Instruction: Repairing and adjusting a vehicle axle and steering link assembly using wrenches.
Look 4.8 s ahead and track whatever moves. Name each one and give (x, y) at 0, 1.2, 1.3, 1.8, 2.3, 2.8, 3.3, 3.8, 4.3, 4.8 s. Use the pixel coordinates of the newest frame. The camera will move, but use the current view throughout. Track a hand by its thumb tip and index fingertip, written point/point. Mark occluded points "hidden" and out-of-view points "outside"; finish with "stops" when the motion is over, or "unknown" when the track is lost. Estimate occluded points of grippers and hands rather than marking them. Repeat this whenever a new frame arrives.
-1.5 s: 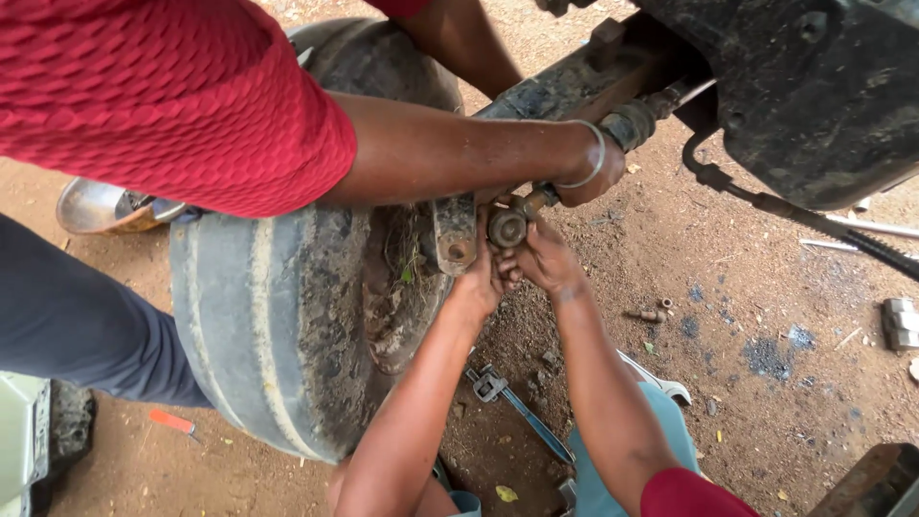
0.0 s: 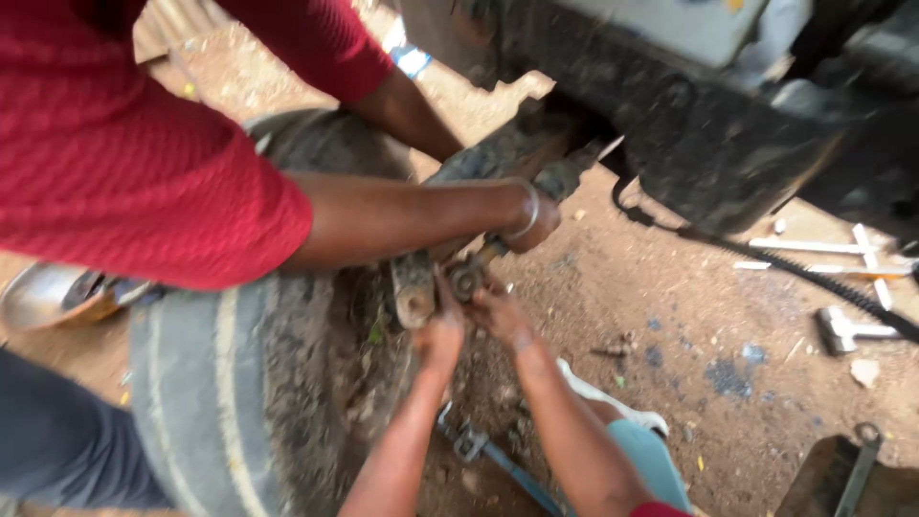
metal tie rod end with threaded shank: (468, 274) (468, 308) (469, 314) (475, 316) (478, 310) (473, 300) (477, 301) (478, 305) (479, 312) (471, 313)
left hand: (456, 301)/(439, 283) (436, 297)/(475, 337) (445, 306)/(471, 326) (481, 334)/(453, 308) (454, 314)/(474, 341) (469, 331)/(444, 303) (481, 325)/(467, 309) (456, 329)/(459, 330) (485, 337)/(467, 312) (440, 320)/(453, 331)
right hand: (477, 293)/(460, 274) (606, 253)/(595, 231) (596, 241)/(593, 204) (625, 257)/(610, 245) (491, 320)/(469, 295) (466, 296)/(475, 293) (488, 316)/(464, 281) (472, 322)/(469, 293) (488, 305)/(467, 290) (479, 320)/(462, 299)

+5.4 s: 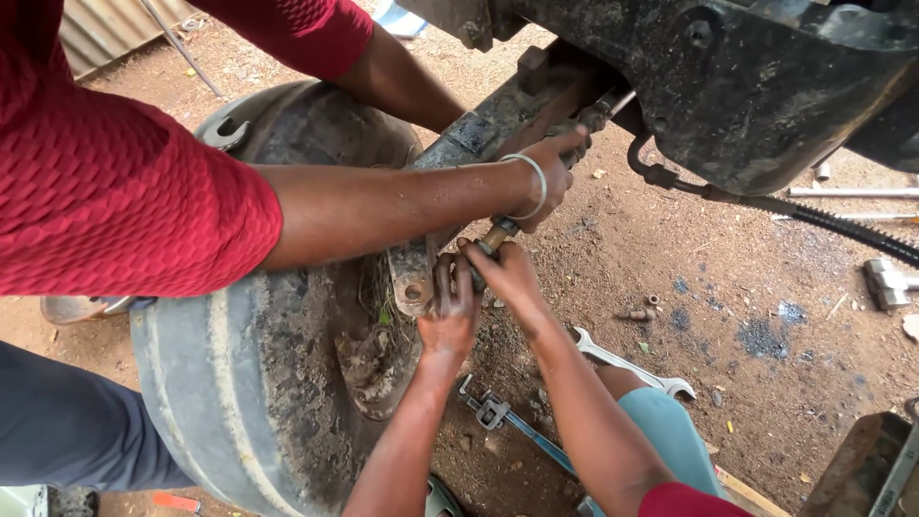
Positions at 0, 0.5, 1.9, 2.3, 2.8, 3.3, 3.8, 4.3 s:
metal tie rod end with threaded shank: (478, 256) (477, 254) (470, 255) (479, 269) (519, 286) (505, 293) (509, 292) (502, 305)
left hand: (479, 283)/(456, 255) (471, 266)/(476, 269) (478, 274)/(460, 258) (480, 282)/(492, 291) (528, 304)/(515, 275) (511, 319)/(489, 274) (523, 318)/(521, 294) (485, 313)/(508, 312)
right hand: (467, 246)/(474, 256) (508, 251)/(490, 257) (482, 262)/(470, 249) (484, 269)/(479, 251) (511, 311)/(482, 281) (495, 321)/(504, 268) (519, 310)/(512, 250) (509, 329)/(494, 261)

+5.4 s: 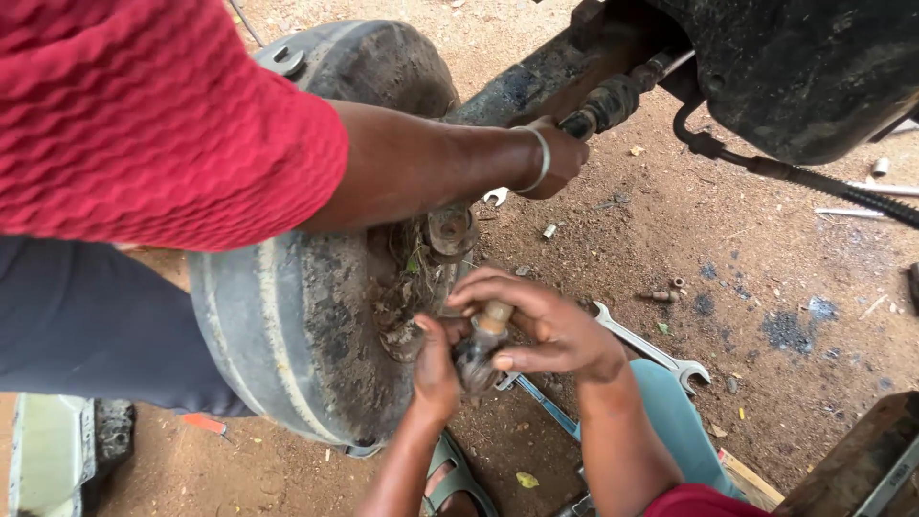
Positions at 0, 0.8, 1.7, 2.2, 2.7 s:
metal tie rod end with threaded shank: (484, 342) (454, 325) (491, 317) (488, 310) (493, 306)
left hand: (423, 323)/(490, 329) (401, 329)/(448, 316) (457, 320)/(486, 328) (454, 316)/(482, 325) (465, 312)/(489, 336)
right hand: (495, 366)/(457, 303) (454, 336)/(437, 275) (495, 323)/(483, 284) (471, 322)/(475, 284) (477, 318)/(476, 286)

